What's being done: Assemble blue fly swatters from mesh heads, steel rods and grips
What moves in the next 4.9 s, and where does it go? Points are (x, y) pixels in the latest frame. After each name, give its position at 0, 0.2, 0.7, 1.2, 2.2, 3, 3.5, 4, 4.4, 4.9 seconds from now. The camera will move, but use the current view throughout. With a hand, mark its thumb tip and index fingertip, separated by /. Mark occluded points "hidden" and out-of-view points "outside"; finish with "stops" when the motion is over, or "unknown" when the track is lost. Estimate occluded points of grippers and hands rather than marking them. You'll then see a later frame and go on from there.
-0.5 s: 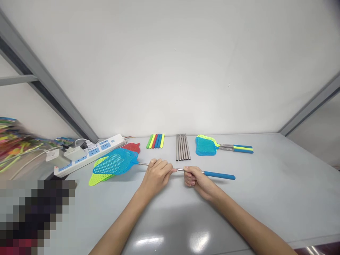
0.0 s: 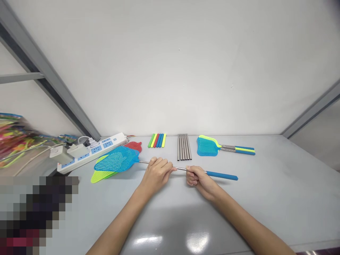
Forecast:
blue telescopic fly swatter: (166, 166) (166, 167) (165, 166) (165, 165) (164, 164) (166, 166) (166, 167) (164, 169) (159, 173) (159, 170)
left hand: (174, 168)/(168, 172) (173, 167)/(168, 172) (171, 167)/(166, 171) (169, 166)/(165, 170) (164, 164)/(160, 169) (164, 166)/(161, 169) (167, 168)/(166, 168) (172, 172)/(172, 169) (179, 176)/(183, 172) (178, 174)/(182, 171)
right hand: (188, 168)/(195, 176) (188, 167)/(195, 176) (189, 167)/(195, 176) (190, 167)/(197, 176) (192, 166)/(201, 174) (195, 165)/(203, 174) (196, 165)/(199, 176) (195, 166)/(197, 177) (189, 169)/(190, 181) (187, 171)/(193, 179)

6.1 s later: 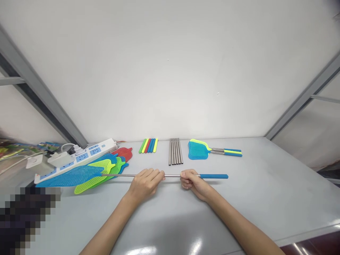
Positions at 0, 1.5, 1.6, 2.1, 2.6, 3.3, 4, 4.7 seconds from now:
blue telescopic fly swatter: (143, 176) (154, 172) (154, 172) (154, 172) (154, 172) (155, 171) (157, 167) (156, 166)
left hand: (161, 176)/(163, 177) (158, 175)/(158, 173) (158, 175)/(158, 173) (159, 175)/(158, 173) (158, 175)/(158, 173) (159, 174)/(159, 169) (158, 172)/(162, 162) (166, 179)/(171, 168)
right hand: (182, 175)/(190, 182) (190, 170)/(192, 179) (190, 170)/(192, 179) (190, 169)/(191, 179) (190, 165)/(192, 179) (189, 167)/(192, 179) (189, 165)/(191, 178) (191, 164)/(192, 177)

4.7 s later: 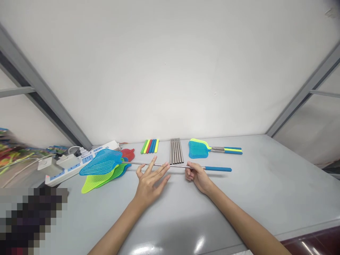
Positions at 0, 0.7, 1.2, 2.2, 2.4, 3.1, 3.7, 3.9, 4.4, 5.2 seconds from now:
blue telescopic fly swatter: (156, 165) (154, 170) (146, 179) (146, 176) (147, 176) (142, 175) (140, 176) (139, 176) (140, 176) (144, 176)
left hand: (165, 177)/(171, 166) (172, 184)/(178, 181) (173, 188)/(174, 188) (170, 178)/(165, 182) (170, 179)/(164, 183) (166, 178)/(160, 181) (165, 178)/(158, 181) (165, 177)/(158, 180) (165, 178)/(160, 179) (165, 179)/(161, 178)
right hand: (189, 162)/(191, 175) (188, 164)/(191, 177) (181, 171)/(182, 185) (176, 177)/(181, 184) (175, 177)/(182, 185) (175, 175)/(183, 184) (175, 175)/(184, 182) stops

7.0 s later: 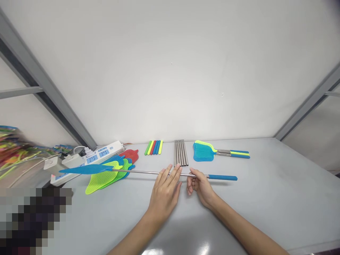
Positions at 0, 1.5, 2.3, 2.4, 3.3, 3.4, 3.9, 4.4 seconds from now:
blue telescopic fly swatter: (152, 173) (142, 175) (139, 180) (139, 180) (142, 179) (141, 178) (144, 182) (144, 187)
left hand: (178, 184)/(184, 168) (177, 180)/(176, 179) (174, 182)/(171, 180) (173, 182)/(170, 180) (168, 179)/(167, 179) (169, 179)/(169, 178) (171, 182)/(177, 178) (177, 186)/(178, 185)
right hand: (192, 168)/(190, 184) (185, 176)/(193, 188) (185, 178)/(195, 190) (185, 178)/(195, 189) (188, 176)/(197, 188) (189, 175)/(195, 189) (192, 172)/(189, 202) (185, 177)/(187, 202)

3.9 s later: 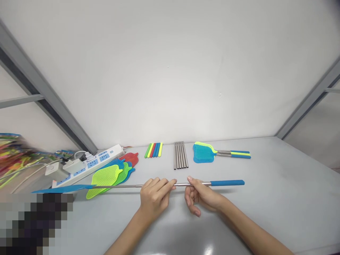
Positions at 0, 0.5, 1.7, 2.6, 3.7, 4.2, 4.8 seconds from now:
blue telescopic fly swatter: (143, 186) (143, 191) (147, 186) (148, 183) (144, 180) (141, 183) (148, 173)
left hand: (170, 185)/(176, 181) (176, 190)/(178, 188) (173, 190)/(170, 185) (164, 185)/(159, 182) (161, 180)/(160, 182) (160, 178)/(158, 185) (164, 180)/(169, 173)
right hand: (191, 175)/(188, 205) (185, 180)/(187, 206) (187, 179)/(202, 192) (193, 173)/(210, 185) (193, 170)/(204, 184) stops

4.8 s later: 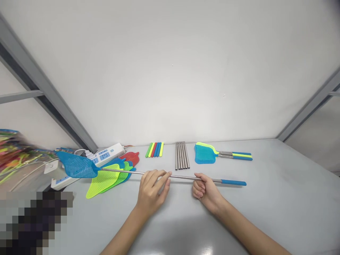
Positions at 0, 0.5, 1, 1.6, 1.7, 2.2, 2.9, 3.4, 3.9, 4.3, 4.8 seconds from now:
blue telescopic fly swatter: (150, 174) (151, 178) (148, 181) (147, 184) (147, 186) (150, 178) (149, 177) (149, 174) (145, 177) (141, 182) (139, 179)
left hand: (167, 182)/(172, 174) (187, 196)/(188, 203) (187, 184)/(186, 190) (195, 171)/(194, 186) (195, 172)/(195, 186) (195, 172)/(194, 187) (197, 170)/(193, 186) (195, 168)/(189, 181) (190, 169)/(184, 182) (183, 172)/(175, 187) (177, 173)/(170, 187)
right hand: (197, 174)/(206, 188) (196, 174)/(205, 188) (196, 175)/(205, 189) (198, 170)/(207, 185) (198, 170)/(207, 185) (197, 171)/(205, 184) (203, 167)/(209, 174) (207, 166)/(210, 168) (208, 167)/(209, 167) (205, 168)/(209, 171) (200, 167)/(208, 178)

